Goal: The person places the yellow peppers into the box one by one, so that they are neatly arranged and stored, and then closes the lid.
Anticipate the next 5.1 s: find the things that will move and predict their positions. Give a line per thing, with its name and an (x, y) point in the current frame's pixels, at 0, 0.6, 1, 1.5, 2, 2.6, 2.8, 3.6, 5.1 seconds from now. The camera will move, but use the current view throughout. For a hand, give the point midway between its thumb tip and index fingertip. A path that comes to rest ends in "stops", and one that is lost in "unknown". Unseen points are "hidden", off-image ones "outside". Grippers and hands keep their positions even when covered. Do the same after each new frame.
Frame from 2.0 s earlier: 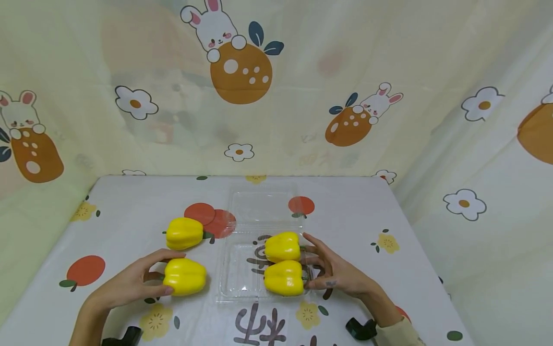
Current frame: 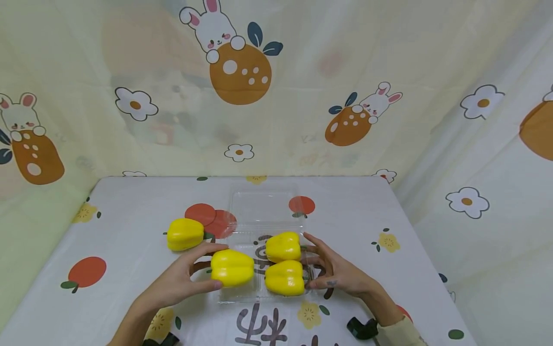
yellow bell pepper: (232, 268) (239, 270) (242, 272) (245, 274) stops
left hand: (238, 261) (244, 263) (248, 265) (253, 267) (254, 272) (255, 273) (254, 273) (255, 273) (234, 243)

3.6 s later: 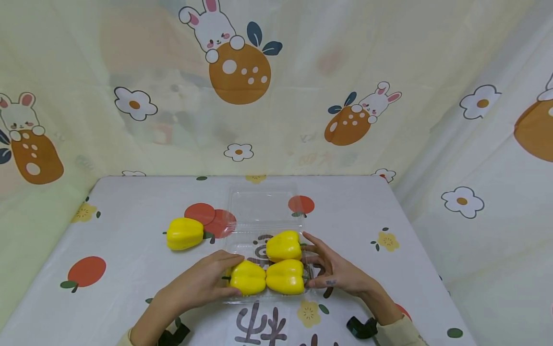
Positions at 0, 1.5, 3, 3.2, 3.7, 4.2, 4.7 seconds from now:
left hand: (254, 273) (233, 243) (199, 226) (198, 225) stops

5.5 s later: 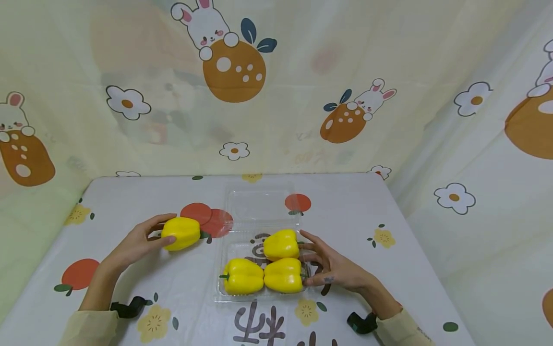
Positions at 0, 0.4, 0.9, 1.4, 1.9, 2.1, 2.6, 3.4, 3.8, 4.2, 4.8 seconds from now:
yellow bell pepper: (181, 234) (185, 230) (193, 228) (206, 231) (217, 233) (221, 233) (231, 236) (239, 238) (239, 238) stops
left hand: (189, 224) (193, 222) (200, 221) (213, 224) (224, 224) (229, 226) (238, 229) (245, 231) (246, 231) (249, 233) (250, 235)

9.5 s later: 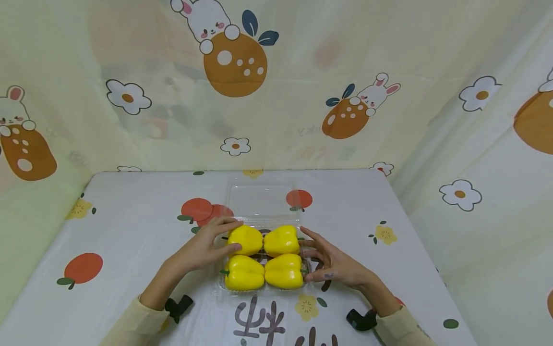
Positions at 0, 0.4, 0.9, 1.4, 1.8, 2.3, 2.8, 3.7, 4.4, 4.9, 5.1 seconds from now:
left hand: (252, 233) (253, 234) (253, 235) (252, 235) (253, 236) (253, 236) (254, 237) (251, 227) (226, 196) (229, 194) (231, 193)

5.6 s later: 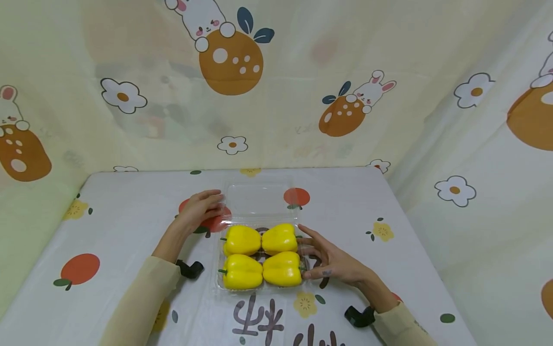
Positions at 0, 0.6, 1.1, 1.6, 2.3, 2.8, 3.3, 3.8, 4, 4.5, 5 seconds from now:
clear plastic box lid: (260, 198) (260, 196) (260, 194) (261, 188) (261, 185) (262, 187) (262, 202) (261, 223) (262, 234) (262, 243) (262, 245)
left hand: (232, 193) (234, 193) (233, 192) (232, 190) (229, 192) (226, 196) (222, 207) (222, 223) (223, 233) (223, 244) (222, 252)
right hand: (309, 246) (309, 245) (309, 245) (309, 246) (309, 245) (309, 246) (309, 245) (309, 247) (311, 247) (323, 238) (322, 251)

